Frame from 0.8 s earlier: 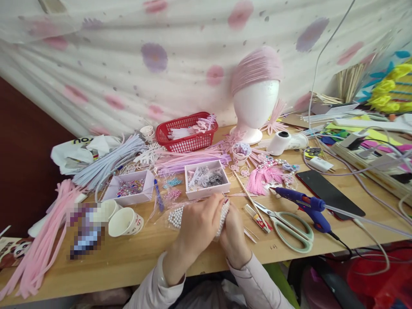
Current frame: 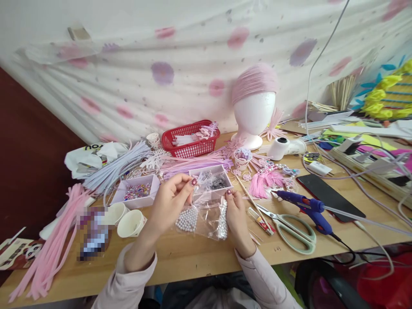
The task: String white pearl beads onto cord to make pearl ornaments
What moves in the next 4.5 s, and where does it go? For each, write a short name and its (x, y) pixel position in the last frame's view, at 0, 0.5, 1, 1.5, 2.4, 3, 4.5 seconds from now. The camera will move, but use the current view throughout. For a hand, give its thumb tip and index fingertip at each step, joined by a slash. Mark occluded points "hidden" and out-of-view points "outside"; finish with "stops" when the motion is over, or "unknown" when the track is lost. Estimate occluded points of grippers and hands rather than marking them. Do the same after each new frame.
clear bag of white pearl beads: (216, 220) (205, 221) (207, 222) (208, 223) (203, 221) (205, 217) (203, 231)
left hand: (196, 180)/(194, 187) (173, 198)/(173, 204) (173, 214)/(173, 198) (180, 218)/(176, 204) (174, 222)/(172, 219) (176, 218)/(174, 216) (167, 254)/(193, 246)
right hand: (225, 189)/(227, 197) (219, 194)/(219, 197) (215, 194)/(216, 199) (216, 193)/(216, 198) (218, 192)/(217, 197) (227, 191)/(227, 195) (216, 227)/(213, 231)

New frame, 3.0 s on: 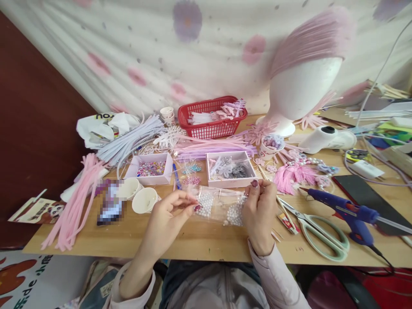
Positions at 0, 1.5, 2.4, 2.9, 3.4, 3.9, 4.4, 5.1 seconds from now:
clear bag of white pearl beads: (229, 209) (221, 221) (236, 221) (234, 222) (231, 215) (226, 206) (225, 204) (224, 201)
thin pale pink beading cord: hidden hidden (278, 196) hidden hidden hidden hidden (234, 198)
left hand: (196, 205)/(194, 203) (183, 237)/(209, 233) (212, 216)/(227, 212) (218, 234)/(227, 228) (212, 220)/(219, 219) (210, 209)/(219, 205) (208, 210)/(215, 204) (182, 198)/(189, 192)
right hand: (255, 183)/(252, 188) (237, 219)/(232, 222) (306, 200)/(301, 208) (249, 216)/(246, 224) (252, 210)/(248, 215) (244, 206)/(237, 203) (241, 205)/(234, 202) (239, 202)/(235, 209)

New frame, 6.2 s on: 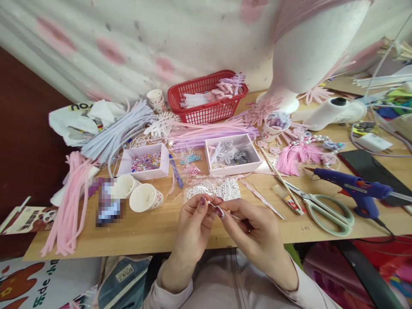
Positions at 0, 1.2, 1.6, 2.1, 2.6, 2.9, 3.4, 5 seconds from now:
thin pale pink beading cord: (214, 206) (215, 207) (232, 215) (243, 222) (205, 189) (203, 188) (213, 183) (256, 223)
left hand: (210, 199)/(210, 201) (213, 197)/(216, 209) (227, 203)/(238, 213) (236, 201)/(245, 211) (130, 142)/(144, 160) (128, 145)/(139, 160) (153, 147)/(158, 163) unknown
right hand: (221, 213)/(216, 216) (219, 209)/(214, 216) (237, 209)/(238, 217) (244, 212)/(243, 215) (245, 214)/(243, 211) (247, 212)/(243, 208) (260, 196)/(247, 210) (245, 199)/(242, 207)

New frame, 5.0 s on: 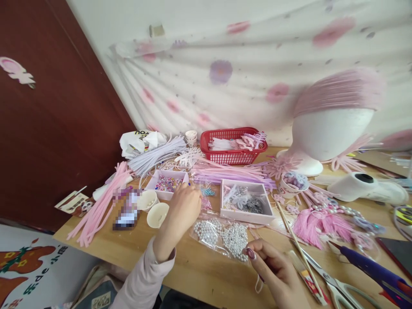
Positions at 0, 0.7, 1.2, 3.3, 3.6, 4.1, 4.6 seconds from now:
thin pale pink beading cord: (257, 283) (266, 278) (268, 277) hidden hidden hidden hidden
right hand: (249, 250)/(246, 260) (262, 244)/(254, 253) (260, 243)/(252, 253) unknown

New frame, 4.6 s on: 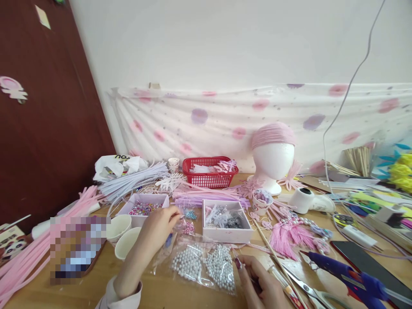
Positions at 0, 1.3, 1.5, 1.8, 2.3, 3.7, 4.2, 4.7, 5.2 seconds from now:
thin pale pink beading cord: hidden (206, 274) (206, 274) (205, 275) (206, 282) (199, 284) (194, 278) (187, 274) (188, 273)
left hand: (178, 215)/(182, 222) (201, 265)/(204, 267) (203, 264)/(204, 267) (202, 265)/(205, 268) (204, 273)/(207, 279) (200, 284)/(193, 290) (176, 258)/(172, 262) (136, 255)/(132, 260) (135, 255)/(132, 262)
right hand: (240, 264)/(232, 264) (211, 279)/(207, 301) (211, 276)/(209, 301) (209, 275)/(210, 301) (208, 285)/(207, 307) (198, 280)/(197, 299) (208, 284)/(211, 298) (229, 290)/(228, 295) (229, 281)/(230, 283)

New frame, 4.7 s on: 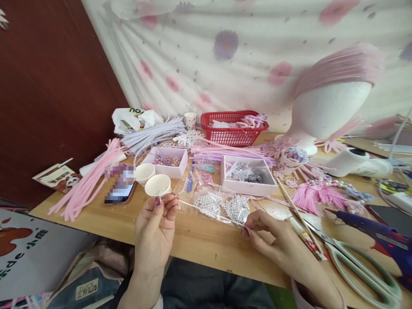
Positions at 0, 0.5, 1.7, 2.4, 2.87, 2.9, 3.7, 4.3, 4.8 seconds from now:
thin pale pink beading cord: (211, 214) (211, 213) (220, 219) (220, 220) (222, 221) (222, 221) (228, 238) (232, 250) (239, 256)
left hand: (164, 194)/(161, 198) (163, 195)/(161, 199) (182, 206)/(175, 207) (178, 205)/(173, 210) (188, 214)/(180, 216) (189, 215)/(180, 216) (221, 237)/(220, 240) (226, 239)/(228, 245) (232, 245)/(229, 252)
right hand: (248, 230)/(247, 232) (250, 224)/(250, 225) (259, 226)/(255, 229) (259, 228)/(258, 233) (260, 225)/(258, 227) (260, 225)/(258, 226) (227, 238)/(220, 238) (231, 242)/(225, 244) (235, 245)/(232, 256)

